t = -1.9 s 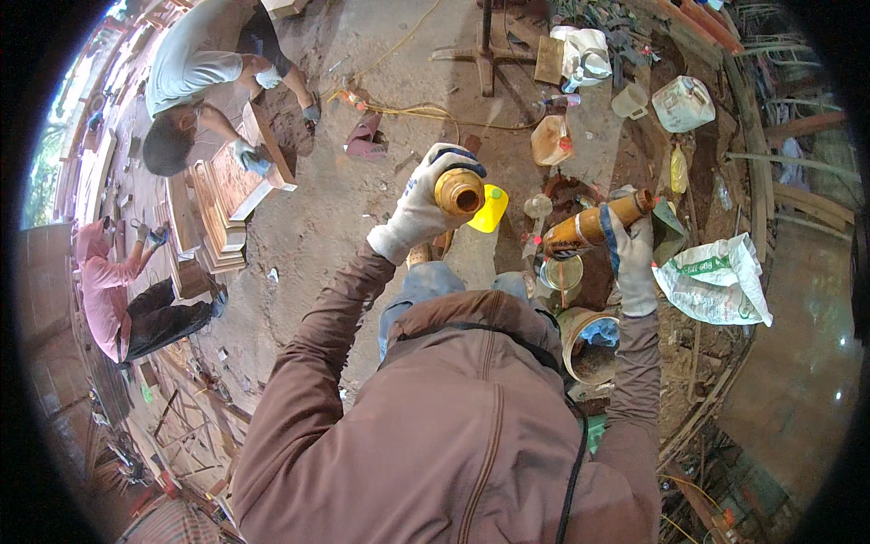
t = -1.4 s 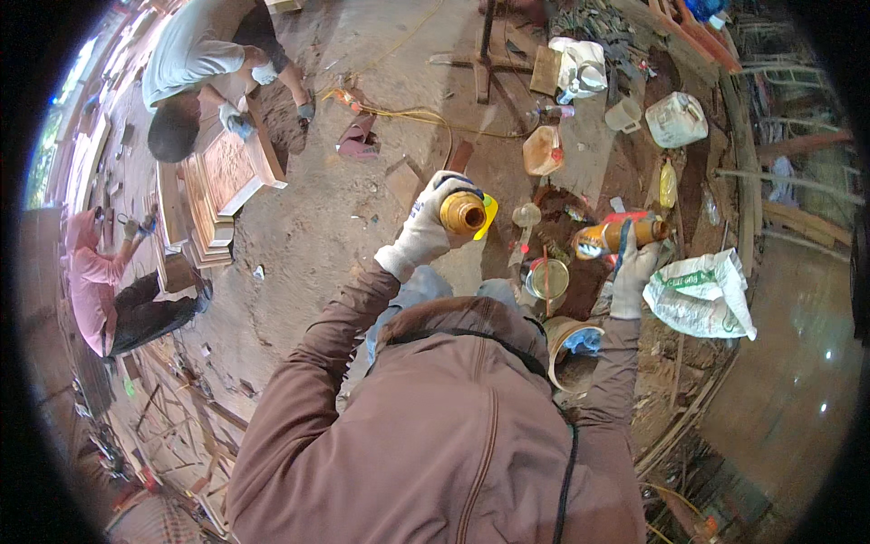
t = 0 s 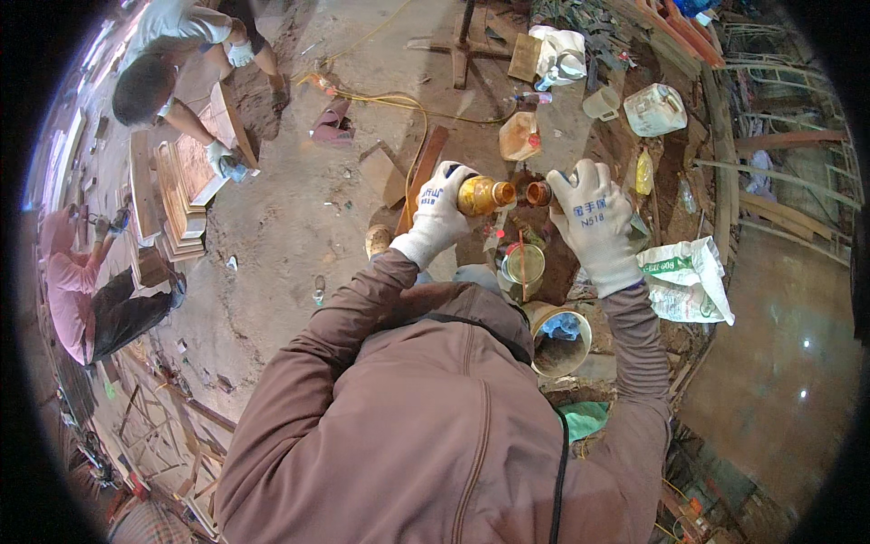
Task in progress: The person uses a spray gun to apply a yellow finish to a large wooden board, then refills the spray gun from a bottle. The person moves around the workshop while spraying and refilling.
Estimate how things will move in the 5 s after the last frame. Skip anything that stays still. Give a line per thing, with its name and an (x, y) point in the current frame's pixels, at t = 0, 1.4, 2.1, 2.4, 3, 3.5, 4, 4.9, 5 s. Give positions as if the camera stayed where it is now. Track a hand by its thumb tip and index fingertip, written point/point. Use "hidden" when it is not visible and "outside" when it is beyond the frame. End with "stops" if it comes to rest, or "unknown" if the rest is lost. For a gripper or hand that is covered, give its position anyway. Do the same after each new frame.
amber-stained plastic bottle: (476, 196) (494, 189) (499, 187) (506, 183) (524, 159) (524, 153) (525, 155) (537, 137) (541, 136)
Wake-up labelled plastic bottle: (564, 199) (620, 171) (626, 159) (642, 144) (673, 100) (672, 93) (679, 95) (676, 95) (688, 92)
left hand: (479, 212)/(476, 180) (494, 206)/(492, 174) (499, 206)/(498, 170) (508, 203)/(505, 165) (527, 176)/(524, 138) (531, 177)/(521, 137) (536, 176)/(524, 135) (540, 154)/(533, 116) (542, 154)/(533, 114)
right hand: (557, 211)/(554, 176) (579, 176)/(567, 162) (581, 168)/(573, 158) (586, 159)/(575, 144) (597, 124)/(593, 98) (594, 112)/(590, 91) (599, 115)/(590, 92) (629, 117)/(608, 94) (633, 114)/(609, 88)

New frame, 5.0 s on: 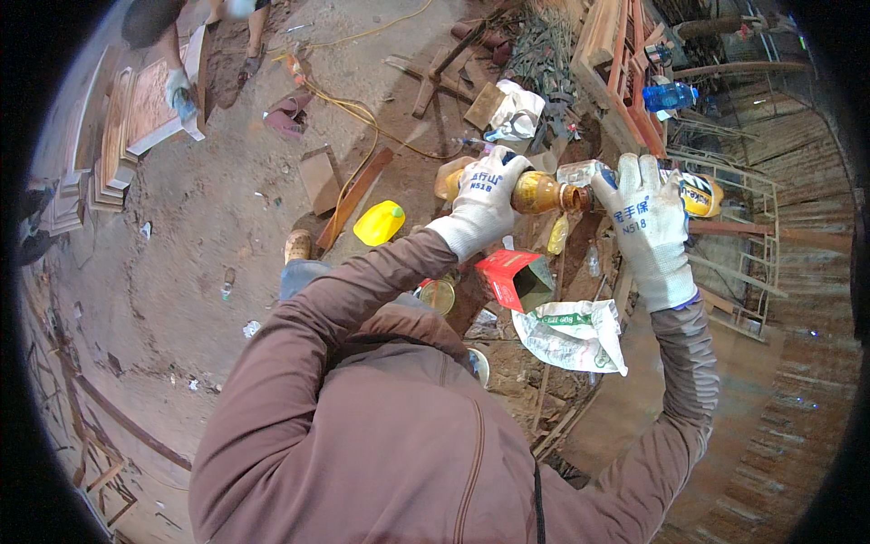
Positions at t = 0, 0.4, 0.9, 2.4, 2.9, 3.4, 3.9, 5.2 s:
amber-stained plastic bottle: (526, 192) (524, 192) (526, 195) (499, 219) (517, 269) (522, 281) (494, 265) (470, 291)
Wake-up labelled plastic bottle: (661, 194) (677, 180) (680, 180) (637, 224) (579, 302) (594, 347) (562, 439) hidden
left hand: (521, 206)/(526, 172) (523, 211)/(525, 176) (528, 213)/(527, 178) (503, 240)/(505, 202) (515, 285)/(529, 259) (519, 298)/(536, 275) (494, 289)/(504, 264) (476, 323)/(491, 288)
right hand: (614, 199)/(604, 176) (611, 182)/(605, 160) (623, 183)/(612, 159) (585, 225)/(580, 206) (560, 294)/(580, 274) (589, 338)/(608, 330) (572, 430)/(585, 443) (476, 289)/(463, 261)

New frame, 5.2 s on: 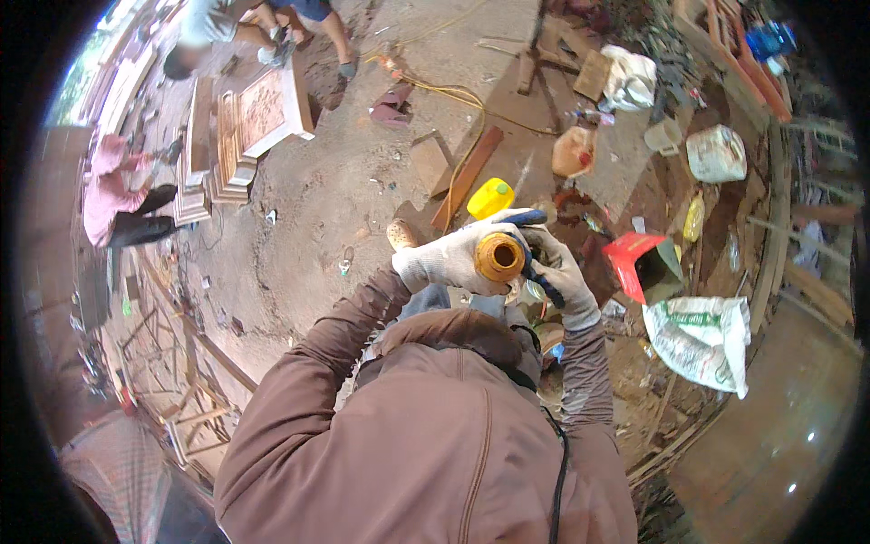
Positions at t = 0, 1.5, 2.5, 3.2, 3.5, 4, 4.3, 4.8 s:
amber-stained plastic bottle: (498, 258) outside outside outside outside outside outside outside
left hand: (503, 297)/(526, 256) outside outside outside outside outside outside outside
right hand: (519, 259)/(509, 228) outside outside outside outside outside outside outside

